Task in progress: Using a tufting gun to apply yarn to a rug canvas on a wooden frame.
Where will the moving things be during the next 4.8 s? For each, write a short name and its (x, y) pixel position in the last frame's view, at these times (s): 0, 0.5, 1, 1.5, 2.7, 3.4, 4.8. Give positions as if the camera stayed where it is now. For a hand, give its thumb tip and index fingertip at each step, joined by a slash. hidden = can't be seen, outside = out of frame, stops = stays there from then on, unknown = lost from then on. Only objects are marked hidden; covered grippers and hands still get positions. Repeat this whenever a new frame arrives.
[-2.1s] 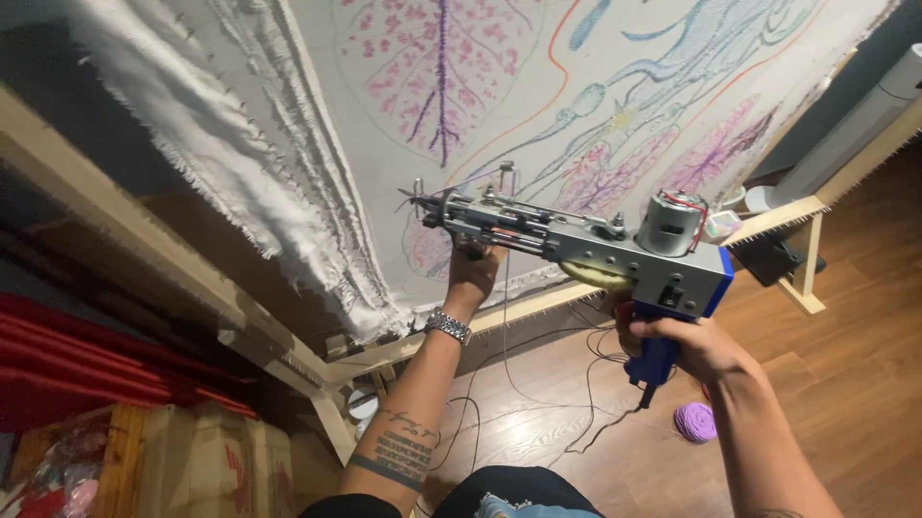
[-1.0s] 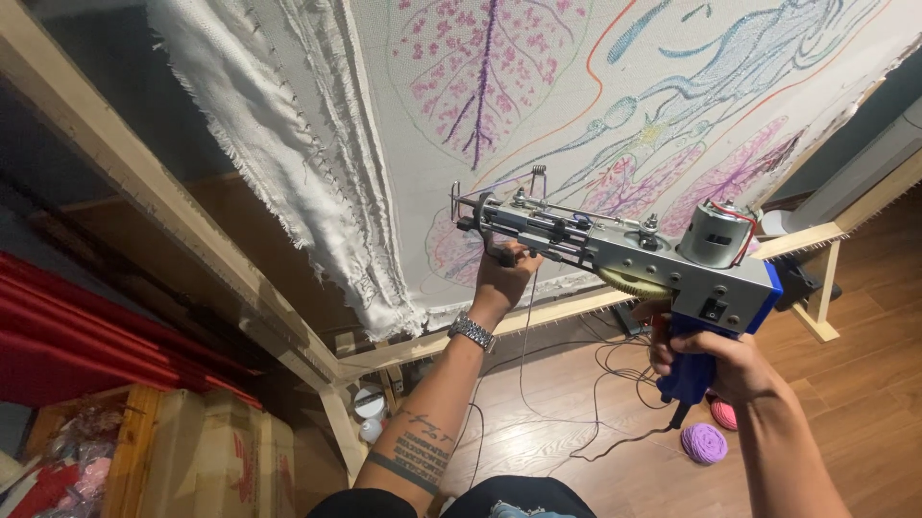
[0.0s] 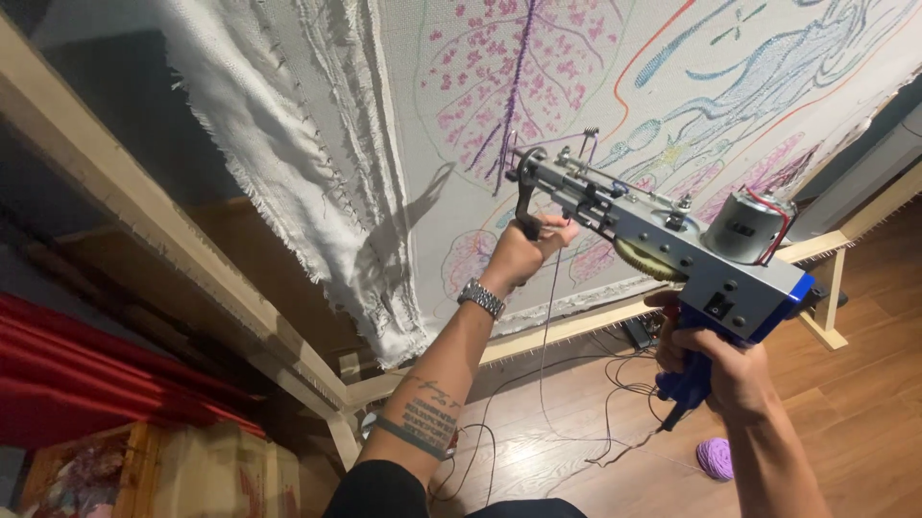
silver and blue tufting gun: (674, 250) (657, 233) (644, 228) (610, 202) (579, 197) (582, 198) (775, 240)
purple yarn strand: (552, 295) (531, 279) (524, 278) (536, 255) (550, 245) hidden (710, 282)
left hand: (571, 234)/(568, 227) (554, 220)/(552, 218) (547, 215)/(540, 218) (527, 194)/(522, 191) (506, 170)/(491, 190) (514, 165)/(513, 169) (548, 161)/(531, 135)
right hand: (682, 339)/(662, 302) (652, 317)/(629, 281) (630, 308)/(610, 275) (580, 275)/(566, 248) (563, 267)/(551, 242) (576, 274)/(571, 242) (750, 351)/(745, 292)

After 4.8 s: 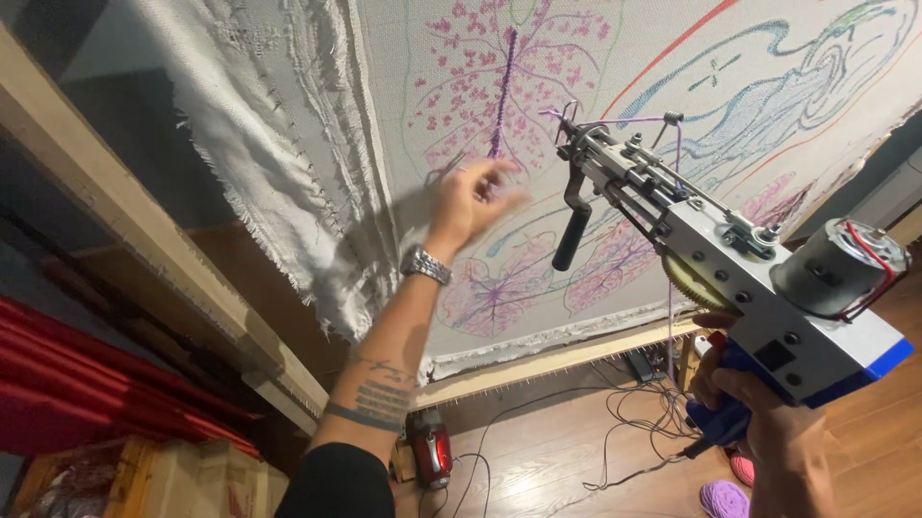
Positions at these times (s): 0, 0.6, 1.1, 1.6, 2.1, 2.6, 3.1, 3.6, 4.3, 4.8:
silver and blue tufting gun: (728, 270) (732, 277) (727, 281) (727, 290) (713, 312) (738, 314) (747, 315) (716, 318) (703, 316) (667, 305)
purple yarn strand: (670, 309) (653, 304) (661, 319) (655, 321) (620, 346) (650, 363) (647, 375) (630, 364) (602, 361) (573, 354)
left hand: (527, 193)/(513, 169) (495, 162)/(480, 114) (490, 127)/(473, 101) (516, 191)/(519, 197) (598, 288)/(605, 289) (642, 311)/(644, 315) (650, 328)/(649, 325) (621, 310)/(622, 310) (594, 301)/(600, 308) (579, 300)/(581, 305)
right hand: (707, 376)/(702, 319) (721, 386)/(723, 360) (728, 399)/(715, 346) (751, 400)/(741, 373) (754, 410)/(736, 379) (781, 400)/(767, 393) (799, 399)/(791, 392) (764, 400)/(742, 385) (742, 410)/(705, 372) (693, 400)/(660, 359)

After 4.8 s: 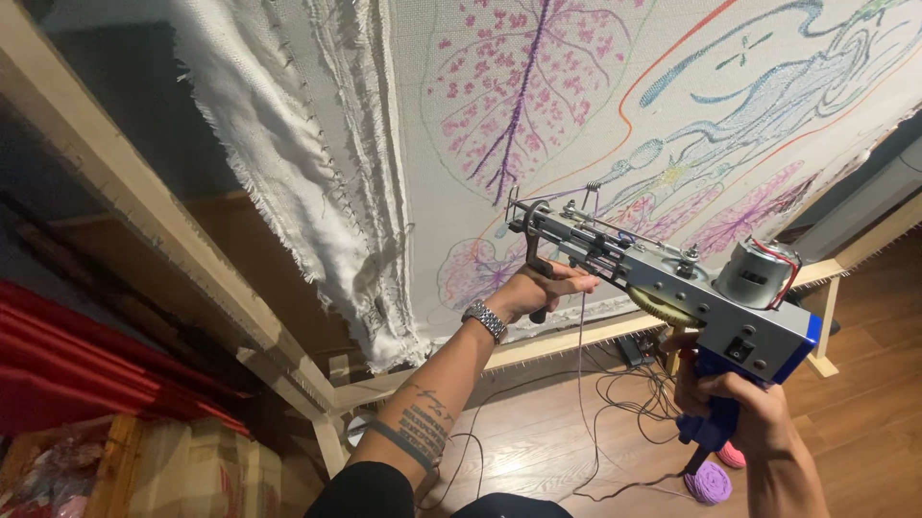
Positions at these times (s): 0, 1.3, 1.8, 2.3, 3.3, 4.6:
silver and blue tufting gun: (683, 292) (612, 266) (633, 275) (625, 272) (570, 243) (577, 242)
purple yarn strand: (581, 338) (551, 306) (560, 314) (554, 309) (548, 286) (553, 172)
left hand: (590, 283)/(591, 289) (551, 253)/(544, 259) (562, 261)/(565, 268) (556, 259)/(555, 264) (513, 223)/(506, 221) (525, 212)/(529, 220)
right hand: (707, 388)/(674, 347) (612, 346)/(593, 310) (638, 362)/(616, 325) (625, 355)/(606, 319) (557, 317)/(549, 287) (569, 315)/(562, 279)

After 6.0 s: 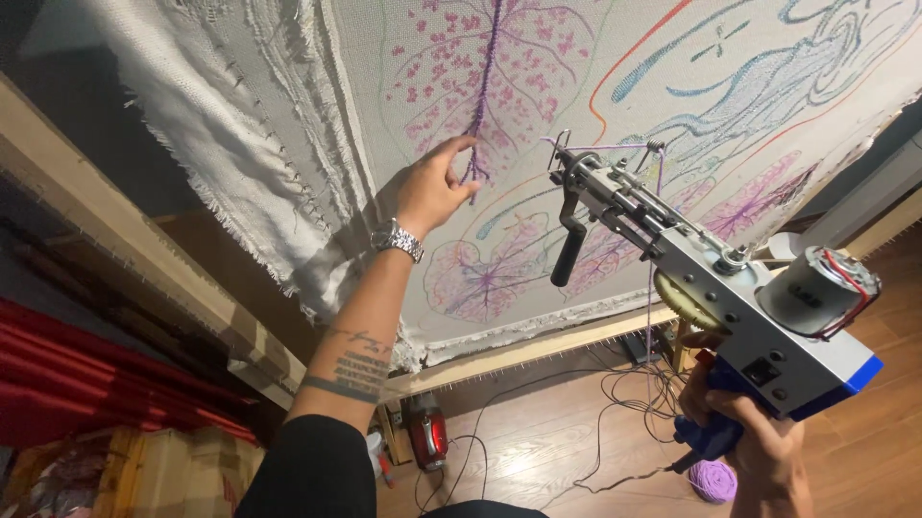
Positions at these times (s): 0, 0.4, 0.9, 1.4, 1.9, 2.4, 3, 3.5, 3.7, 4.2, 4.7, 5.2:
silver and blue tufting gun: (713, 288) (718, 300) (748, 313) (707, 305) (739, 311) (760, 324) (762, 319) (761, 323) (760, 325) (763, 330) stops
purple yarn strand: (650, 302) (646, 313) (670, 323) (629, 342) (644, 362) (657, 358) (651, 362) (648, 366) (649, 367) (645, 372) stops
left hand: (474, 185)/(475, 142) (478, 150)/(457, 163) (455, 157)/(452, 180) (611, 298)/(608, 287) (642, 313)/(642, 312) (659, 304)/(654, 305) (656, 302)/(653, 308) (657, 306)/(652, 304) (650, 309)/(647, 309) (656, 321)/(649, 323) (653, 321)/(649, 317) (655, 325)/(649, 326)
right hand: (712, 403)/(704, 351) (727, 420)/(712, 369) (765, 435)/(741, 375) (751, 394)/(740, 368) (782, 399)/(751, 364) (792, 407)/(771, 386) (799, 408)/(767, 366) (799, 414)/(776, 376) (794, 412)/(769, 382) (801, 419)/(775, 385) stops

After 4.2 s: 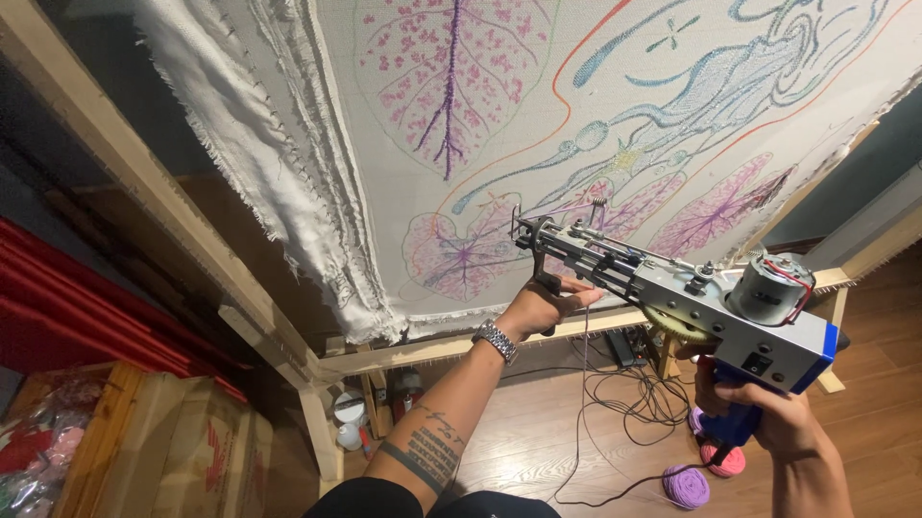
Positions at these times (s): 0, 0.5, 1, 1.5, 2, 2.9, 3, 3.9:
silver and blue tufting gun: (696, 309) (699, 311) (699, 313) (708, 316) (706, 310) (634, 254) (602, 252) (580, 299)
purple yarn strand: (586, 345) (591, 347) (585, 348) (589, 352) (595, 356) (597, 342) (574, 346) (605, 423)
left hand: (598, 296)/(596, 302) (598, 298)/(599, 297) (598, 301)/(598, 305) (602, 303)/(606, 297) (606, 298)/(614, 306) (554, 234)/(549, 238) (531, 234)/(522, 239) (519, 274)/(514, 278)
right hand: (725, 396)/(704, 363) (725, 397)/(695, 362) (727, 398)/(702, 363) (737, 404)/(719, 377) (697, 373)/(671, 349) (650, 461)/(659, 461) outside (855, 204)/(822, 207)

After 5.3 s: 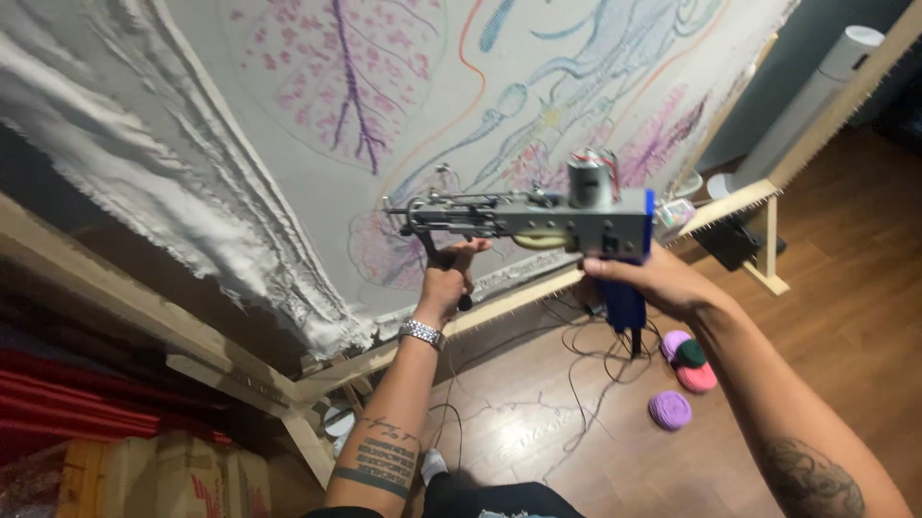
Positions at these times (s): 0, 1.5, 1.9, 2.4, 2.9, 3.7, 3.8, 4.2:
silver and blue tufting gun: (562, 227) (518, 211) (485, 199) (439, 193) (436, 184) (433, 189) stops
purple yarn strand: hidden (449, 264) (444, 252) (425, 254) (422, 245) (418, 256) (419, 255) (432, 264)
left hand: (470, 239)/(477, 247) (451, 208)/(454, 208) (433, 193)/(431, 202) (382, 174)/(371, 190) (377, 165)/(369, 186) (381, 157)/(363, 184) (380, 157)/(364, 184) (378, 161)/(375, 183)
right hand: (588, 271)/(581, 261) (513, 261)/(514, 270) (475, 256)/(475, 259) (444, 252)/(445, 247) (454, 247)/(455, 237) (464, 246)/(469, 233) (462, 244)/(468, 232) (470, 245)/(467, 215)

